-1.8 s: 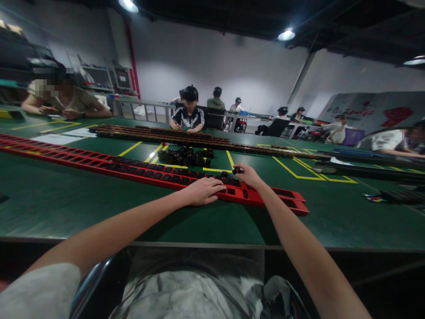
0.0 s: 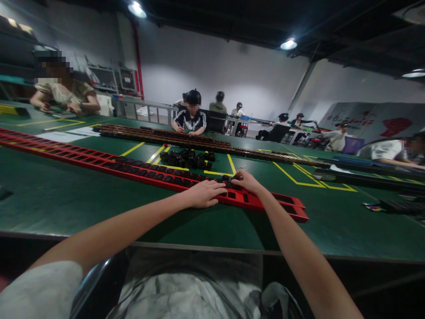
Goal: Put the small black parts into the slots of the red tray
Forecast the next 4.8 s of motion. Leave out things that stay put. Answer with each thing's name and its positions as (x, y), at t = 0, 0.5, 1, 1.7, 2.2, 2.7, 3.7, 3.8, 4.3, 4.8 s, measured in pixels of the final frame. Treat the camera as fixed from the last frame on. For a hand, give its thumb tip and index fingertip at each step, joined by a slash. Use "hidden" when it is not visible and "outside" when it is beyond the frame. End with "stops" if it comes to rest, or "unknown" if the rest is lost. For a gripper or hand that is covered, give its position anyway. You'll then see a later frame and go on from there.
small black part: (236, 178) (236, 178) (236, 178) (236, 178) (235, 178) (234, 181) (231, 187) (231, 187) (230, 182) (237, 185)

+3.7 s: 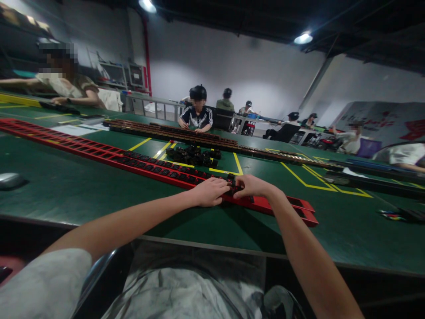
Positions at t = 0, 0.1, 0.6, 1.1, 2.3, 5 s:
long red slotted tray: (153, 170) (153, 170) (153, 170) (153, 170) (154, 168) (220, 179)
small black part: hidden hidden hidden hidden (200, 159) (237, 173)
left hand: (222, 199)/(230, 192) (222, 199)/(229, 192) (223, 199)/(230, 191) (224, 199)/(232, 190) (199, 163)/(200, 157) (239, 171)/(238, 174)
right hand: (235, 197)/(239, 189) (235, 197)/(239, 190) (235, 184)/(239, 185) (244, 182)/(245, 184) (222, 201)/(219, 175) (250, 183)/(245, 181)

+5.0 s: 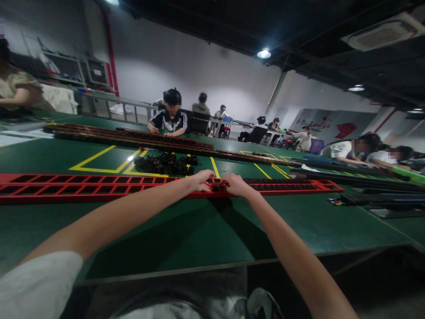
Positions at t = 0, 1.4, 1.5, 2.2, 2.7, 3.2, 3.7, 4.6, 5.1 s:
long red slotted tray: (196, 187) (222, 189) stops
small black part: (214, 178) (207, 172) stops
small black part: hidden hidden hidden hidden (181, 163) (183, 163) (178, 177) stops
left hand: (216, 176)/(215, 179) (173, 184)/(177, 186) (171, 185)/(178, 185) (172, 185)/(169, 186) (170, 183)/(171, 185) (170, 183)/(172, 184) (169, 183)/(174, 180) (168, 184)/(175, 172) (168, 184)/(175, 173)
right hand: (227, 187)/(223, 185) (246, 188)/(239, 188) (246, 187)/(238, 186) (205, 170)/(201, 164) (177, 170)/(177, 164) (182, 166)/(180, 160) (182, 178)/(177, 173) (186, 182)/(175, 174) (186, 179)/(178, 172)

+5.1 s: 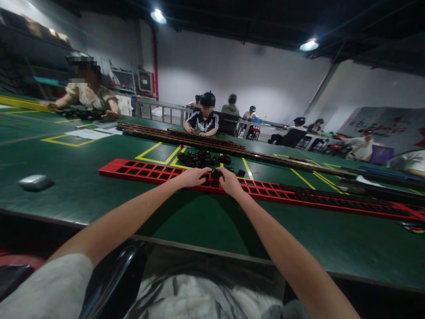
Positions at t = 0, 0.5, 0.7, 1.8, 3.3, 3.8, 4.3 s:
right hand: (222, 177)/(214, 170) (217, 178)/(213, 172) (218, 179)/(214, 172) (219, 178)/(216, 175) (219, 177)/(215, 178) stops

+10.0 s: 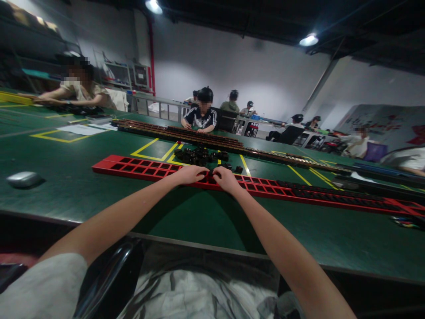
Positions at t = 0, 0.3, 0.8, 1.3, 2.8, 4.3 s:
left hand: (204, 176)/(209, 171) (204, 176)/(209, 172) (204, 176)/(209, 172) (204, 176)/(209, 173) (194, 167)/(193, 161) (195, 169)/(197, 162)

